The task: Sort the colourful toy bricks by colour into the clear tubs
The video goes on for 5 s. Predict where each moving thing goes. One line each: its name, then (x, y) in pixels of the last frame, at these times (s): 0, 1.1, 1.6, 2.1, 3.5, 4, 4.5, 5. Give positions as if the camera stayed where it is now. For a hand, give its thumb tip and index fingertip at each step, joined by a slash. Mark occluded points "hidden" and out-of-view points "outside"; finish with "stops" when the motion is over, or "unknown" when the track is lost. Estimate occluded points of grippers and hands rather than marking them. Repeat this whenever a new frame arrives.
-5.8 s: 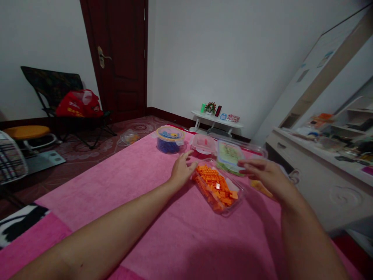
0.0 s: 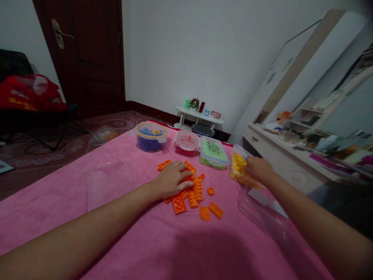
plain clear lid: (112, 184) (112, 194) (55, 221) hidden hidden hidden hidden hidden
large blue-rimmed lid: hidden (209, 157) (162, 167) (106, 187) (102, 194) (96, 193) (90, 186) (90, 186)
large clear tub: (245, 170) (245, 170) (245, 170) (245, 170) hidden (259, 160) (228, 169) (220, 173)
bunch of yellow bricks: (241, 168) (241, 168) (241, 168) (241, 168) hidden (259, 159) (227, 170) (218, 174)
left hand: (193, 184)/(194, 175) (128, 171)/(145, 171) (89, 178)/(87, 184) (117, 155)/(120, 159) (130, 168)/(136, 165) (124, 161)/(120, 160) (173, 154)/(172, 146) (189, 157)/(186, 150)

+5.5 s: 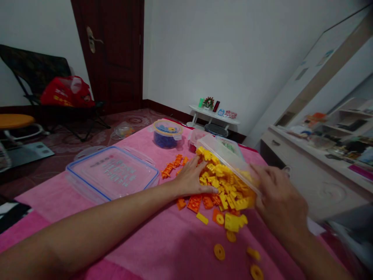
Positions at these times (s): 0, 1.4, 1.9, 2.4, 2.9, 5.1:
large clear tub: (228, 165) (257, 169) (257, 157) (272, 152) (254, 156) hidden
bunch of yellow bricks: (226, 191) (224, 192) (220, 198) stops
left hand: (218, 194)/(210, 159) (241, 247)/(238, 245) (166, 161)/(172, 153) (168, 157)/(166, 157) (160, 158)/(155, 160) (160, 156)/(154, 161)
right hand: (263, 185)/(254, 166) (291, 194)/(284, 167) (293, 189)/(295, 164) (294, 189)/(300, 167) (254, 179)/(248, 172) unknown

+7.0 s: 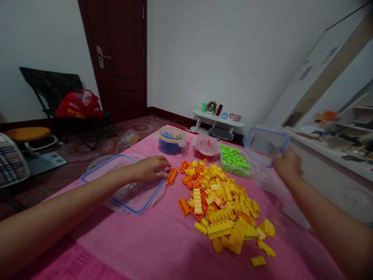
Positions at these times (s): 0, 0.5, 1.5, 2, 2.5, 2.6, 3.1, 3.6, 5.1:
large blue-rimmed lid: (127, 184) (130, 185) (118, 176) (125, 192) (132, 179) stops
medium blue-rimmed lid: (266, 145) (245, 149) (169, 164) (133, 185) (140, 180) (140, 178) (134, 174) stops
medium clear tub: (235, 161) (235, 161) (235, 161) (235, 161) (235, 161) (235, 161) (231, 157) (250, 158) hidden
bunch of green bricks: (235, 159) (235, 159) (235, 159) (235, 159) (235, 159) (235, 159) (230, 156) (249, 156) hidden
left hand: (167, 174)/(172, 167) (140, 171)/(145, 162) (121, 132)/(114, 141) (153, 158)/(153, 157) (156, 156)/(153, 158) (157, 155)/(154, 157) (196, 175)/(200, 164) (211, 174)/(209, 172) unknown

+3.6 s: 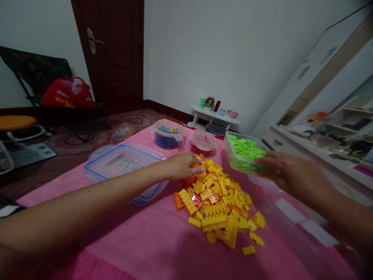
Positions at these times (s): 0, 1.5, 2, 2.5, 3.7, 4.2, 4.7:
medium clear tub: (247, 153) hidden hidden (272, 151) (231, 150) stops
bunch of green bricks: (246, 152) hidden hidden (210, 209) (204, 197) (204, 194) (199, 192)
small red-rimmed lid: (203, 139) (203, 139) (203, 139) (203, 139) (203, 137) (205, 133) (234, 121)

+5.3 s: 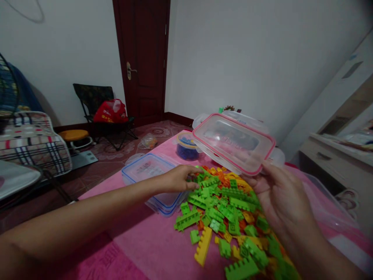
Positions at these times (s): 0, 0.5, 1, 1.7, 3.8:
small red-rimmed lid: (234, 142) (169, 162) (157, 172) stops
small clear tub: (225, 158) (225, 158) (225, 158) (223, 156) (271, 225)
bunch of red bricks: (226, 157) (226, 157) (226, 157) (223, 154) (273, 220)
left hand: (199, 187)/(206, 174) (180, 208)/(194, 210) (164, 186)/(162, 186) (193, 164)/(199, 167) (266, 170)/(278, 191)
right hand: (259, 159)/(255, 156) (187, 167)/(184, 167) (187, 187)/(187, 182) (229, 161)/(228, 157) (323, 251)/(290, 228)

